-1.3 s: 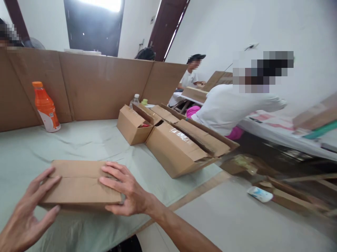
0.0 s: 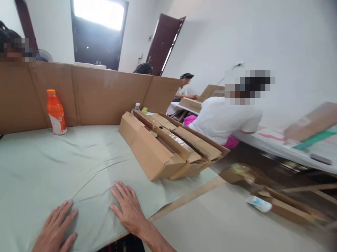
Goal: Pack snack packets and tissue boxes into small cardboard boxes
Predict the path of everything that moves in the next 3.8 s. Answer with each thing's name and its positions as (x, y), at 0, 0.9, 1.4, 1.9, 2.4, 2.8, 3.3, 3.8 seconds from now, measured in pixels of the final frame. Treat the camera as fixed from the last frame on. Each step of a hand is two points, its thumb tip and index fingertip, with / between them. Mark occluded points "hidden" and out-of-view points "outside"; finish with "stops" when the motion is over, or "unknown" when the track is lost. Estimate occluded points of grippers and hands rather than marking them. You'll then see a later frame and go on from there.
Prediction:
small cardboard box: (155, 155) (155, 155) (155, 155) (155, 155) (155, 155) (156, 155) (118, 181) (104, 194)
bunch of white snack sachets: hidden hidden hidden hidden hidden hidden (113, 173) (86, 180)
left hand: (71, 231)/(78, 212) (64, 236)/(68, 218) (64, 233)/(66, 216) (62, 239)/(67, 218) (64, 243)/(69, 222) (64, 248)/(68, 224) (60, 232)/(46, 189) (72, 220)/(65, 169)
right hand: (111, 206)/(109, 191) (113, 206)/(110, 193) (111, 204)/(109, 191) (112, 211)/(110, 194) (161, 176)/(168, 161) (157, 161)/(161, 166) (135, 203)/(129, 194) (116, 190)/(102, 209)

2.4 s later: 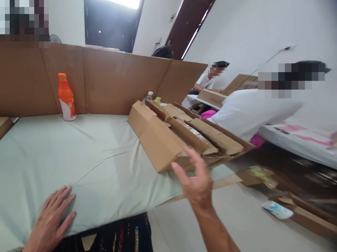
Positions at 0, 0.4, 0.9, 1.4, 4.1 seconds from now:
small cardboard box: (164, 146) (165, 146) (123, 165) (109, 173) (79, 190)
bunch of white snack sachets: hidden hidden (120, 154) (93, 155) (69, 127)
bunch of white snack sachets: hidden hidden hidden (96, 176) (64, 192)
left hand: (71, 212)/(75, 196) (71, 216)/(75, 197) (68, 201)/(55, 165) (79, 192)/(73, 150) (42, 209)/(27, 169)
right hand: (169, 163)/(178, 150) (164, 151)/(169, 156) (140, 185)/(134, 175) (123, 166)/(107, 183) (80, 189)/(81, 188)

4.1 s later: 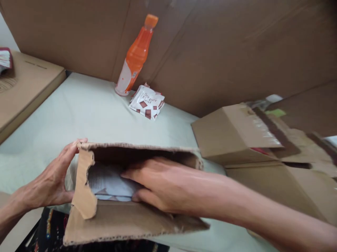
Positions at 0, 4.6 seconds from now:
small cardboard box: (132, 193) (126, 53)
small cardboard box: (232, 134) (139, 185)
bunch of white snack sachets: (113, 183) (147, 113)
left hand: (87, 190)/(82, 142) (118, 211)/(114, 153)
right hand: (136, 194)/(138, 195) outside

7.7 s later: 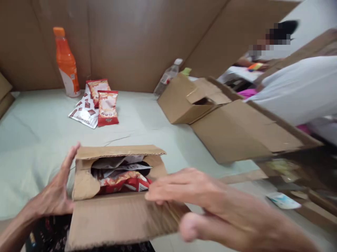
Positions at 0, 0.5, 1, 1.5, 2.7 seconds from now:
small cardboard box: (121, 193) (118, 176) (122, 168) (92, 159) (99, 166)
bunch of white snack sachets: (120, 165) (116, 166) (109, 164) (132, 91) (64, 118)
red snack pouch: (124, 182) (120, 183) (123, 179) (123, 179) (108, 65)
right hand: (163, 208)/(149, 204) (127, 180)/(109, 159) (122, 162)/(117, 169) (139, 96)/(138, 99) (93, 84)/(98, 82)

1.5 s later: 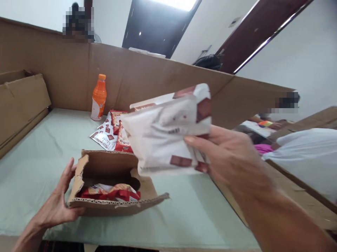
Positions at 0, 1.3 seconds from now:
small cardboard box: (113, 183) (117, 191)
bunch of white snack sachets: (168, 132) (100, 138)
red snack pouch: (111, 193) (148, 107)
left hand: (86, 204)/(70, 160) (82, 221)/(76, 168)
right hand: (179, 139)/(175, 140) (137, 119)/(137, 117)

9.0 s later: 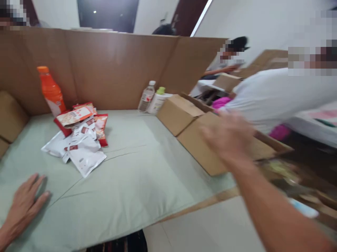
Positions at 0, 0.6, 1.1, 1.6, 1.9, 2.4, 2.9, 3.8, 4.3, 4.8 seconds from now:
small cardboard box: (216, 147) (157, 182) (61, 239) (76, 231) (74, 213) (75, 214) (13, 132) (28, 114) stops
rice cracker bag: hidden hidden (84, 222) (84, 216) (144, 100) (110, 136) (110, 132) stops

